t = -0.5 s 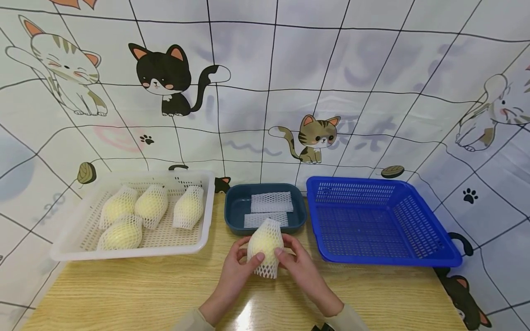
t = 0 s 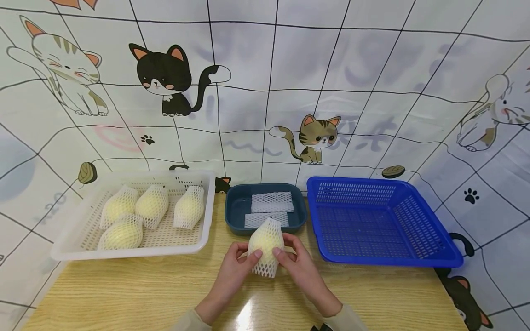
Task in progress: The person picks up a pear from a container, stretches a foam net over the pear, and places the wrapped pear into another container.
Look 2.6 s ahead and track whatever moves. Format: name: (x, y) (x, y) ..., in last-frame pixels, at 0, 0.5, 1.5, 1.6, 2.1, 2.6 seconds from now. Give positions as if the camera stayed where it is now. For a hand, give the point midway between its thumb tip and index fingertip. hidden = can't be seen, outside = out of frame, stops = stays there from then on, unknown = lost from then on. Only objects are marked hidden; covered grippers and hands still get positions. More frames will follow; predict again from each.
yellow pear in white foam net: (266, 246) (254, 244) (204, 227) (197, 226) (173, 216) (163, 211)
left hand: (260, 248) (255, 239) (207, 224) (201, 222) (174, 215) (163, 213)
right hand: (280, 241) (276, 240) (245, 250) (238, 253) (207, 259) (206, 262)

